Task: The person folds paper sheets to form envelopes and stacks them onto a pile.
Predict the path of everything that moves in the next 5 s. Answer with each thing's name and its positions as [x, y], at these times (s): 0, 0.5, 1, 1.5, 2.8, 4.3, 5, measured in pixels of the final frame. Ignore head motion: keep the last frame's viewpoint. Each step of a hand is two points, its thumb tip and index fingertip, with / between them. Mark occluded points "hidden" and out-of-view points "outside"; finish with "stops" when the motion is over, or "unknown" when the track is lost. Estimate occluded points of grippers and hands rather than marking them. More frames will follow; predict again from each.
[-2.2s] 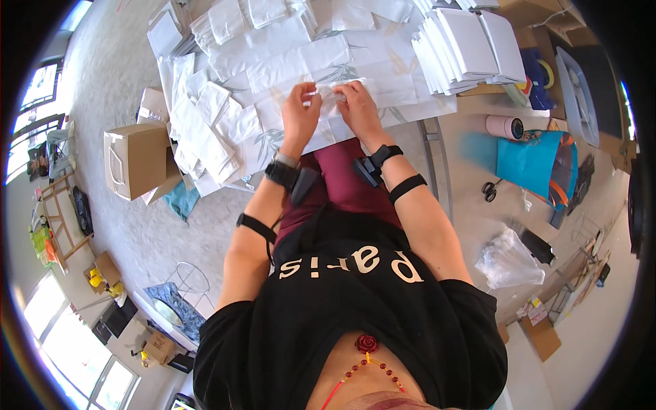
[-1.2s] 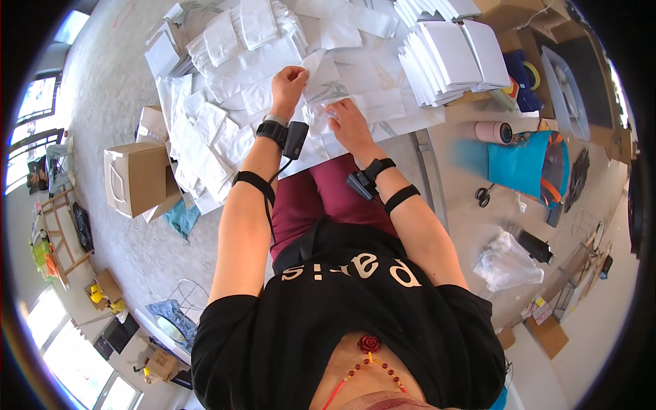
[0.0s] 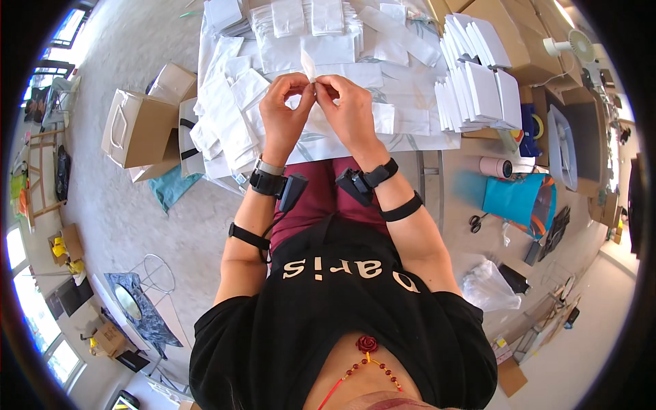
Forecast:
thin white folded paper sheet: [309, 68] [314, 88] [321, 96] [330, 91] [345, 115] [352, 107] [352, 106]
left hand: [311, 87]/[308, 83] [307, 93]/[307, 89] [308, 98]/[307, 94] [328, 109]/[308, 82] [309, 131]/[315, 115] [347, 104]/[343, 101] [345, 103]/[341, 100]
right hand: [318, 87]/[318, 82] [329, 93]/[328, 90] [344, 97]/[340, 94] [345, 94]/[342, 93] [378, 118]/[372, 114] [360, 120]/[361, 112] [356, 117]/[356, 115]

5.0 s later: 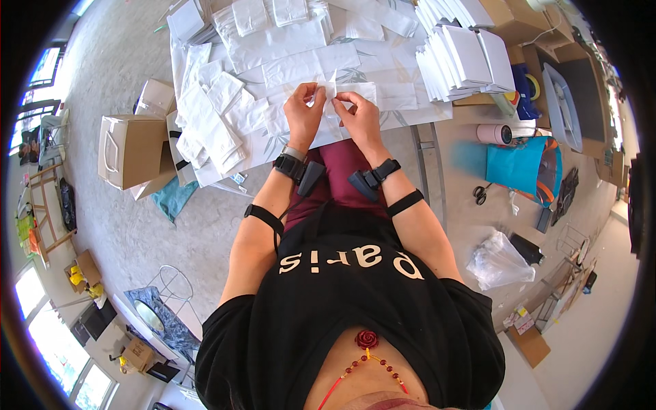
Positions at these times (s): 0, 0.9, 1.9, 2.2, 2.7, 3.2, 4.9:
thin white folded paper sheet: [329, 91] [330, 89] [327, 96] [324, 98] [324, 98] [324, 99] [306, 106]
left hand: [322, 89]/[318, 87] [330, 97]/[327, 89] [316, 90]/[312, 87] [310, 87]/[307, 85] [310, 87]/[307, 85] [306, 87]/[304, 85] [262, 115]/[262, 116]

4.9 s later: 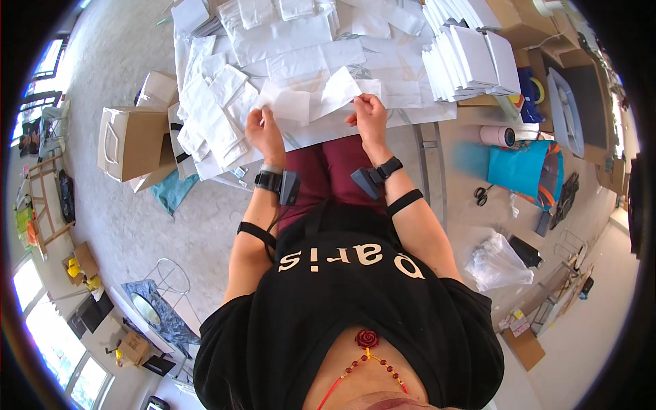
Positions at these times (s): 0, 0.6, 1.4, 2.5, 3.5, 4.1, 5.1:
thin white folded paper sheet: [312, 100] [322, 102] [329, 95] [329, 96] [337, 96] stops
long white paper strip: [367, 90] [367, 90] [367, 90] [367, 90] [367, 90] [367, 90] [393, 92]
left hand: [266, 108]/[266, 109] [287, 117]/[272, 119] [289, 98]/[280, 103] [291, 99]/[283, 103] [340, 102]/[340, 85] [376, 114]/[373, 73] [374, 99]/[376, 84]
right hand: [353, 98]/[354, 98] [362, 93]/[366, 94] [378, 103]/[383, 101] [365, 98]/[365, 87] [380, 97]/[384, 83] [407, 103]/[422, 95] [414, 101]/[422, 99]

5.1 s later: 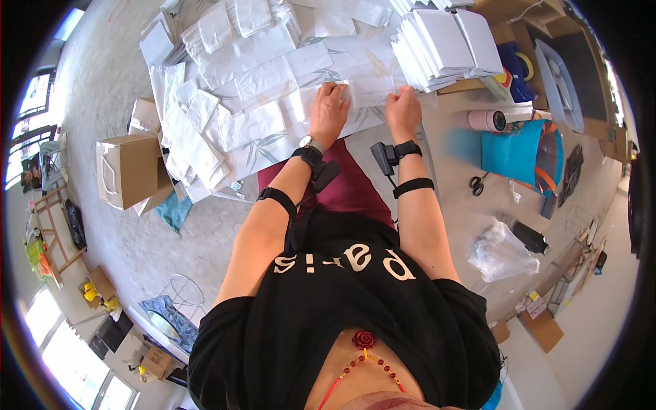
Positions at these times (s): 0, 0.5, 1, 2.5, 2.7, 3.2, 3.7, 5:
long white paper strip: [357, 93] [356, 94] [354, 90] [332, 97] [328, 98] stops
left hand: [346, 101]/[345, 85] [349, 102]/[346, 85] [350, 104]/[347, 84] [310, 96]/[310, 101] [309, 97]/[308, 103] [306, 103]/[299, 105] stops
right hand: [391, 95]/[399, 92] [391, 93]/[396, 91] [384, 85]/[388, 80] [359, 88]/[358, 83] [348, 89]/[348, 85] [347, 92]/[346, 86] [348, 98]/[351, 83] [348, 98]/[346, 84]

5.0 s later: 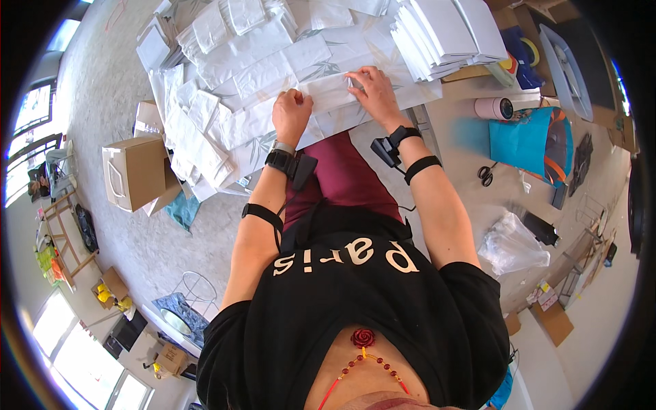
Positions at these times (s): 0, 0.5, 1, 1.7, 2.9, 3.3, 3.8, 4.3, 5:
long white paper strip: [326, 94] [325, 94] [325, 94] [270, 106] [341, 81] [343, 86] stops
left hand: [308, 99]/[300, 101] [296, 102]/[282, 100] [238, 134]/[220, 134] [242, 110]/[219, 108] [288, 115]/[284, 109] [289, 115]/[287, 109] [290, 116]/[288, 109] [289, 115]/[286, 108] [281, 106]/[280, 101]
right hand: [350, 90]/[346, 76] [354, 96]/[349, 75] [321, 97]/[317, 82] [274, 112]/[285, 81] [384, 62]/[384, 60] [393, 72]/[399, 69] [379, 83]/[381, 67] [309, 104]/[302, 88] [308, 110]/[301, 89]

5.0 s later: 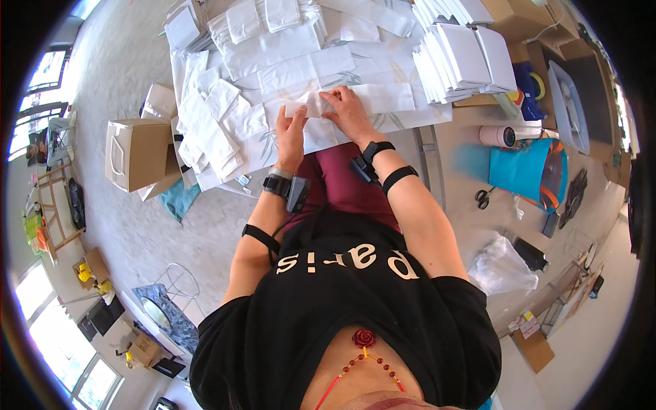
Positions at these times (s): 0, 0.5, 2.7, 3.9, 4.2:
thin white folded paper sheet: hidden hidden [333, 61] [327, 48] [316, 68]
left hand: [301, 108]/[300, 103] [316, 105]/[315, 97] [332, 100]/[332, 84] [321, 60]/[317, 59] [304, 77]/[303, 75]
right hand: [325, 116]/[321, 95] [324, 115]/[320, 93] [355, 106]/[353, 93] [352, 107]/[351, 91] [328, 91]/[328, 79]

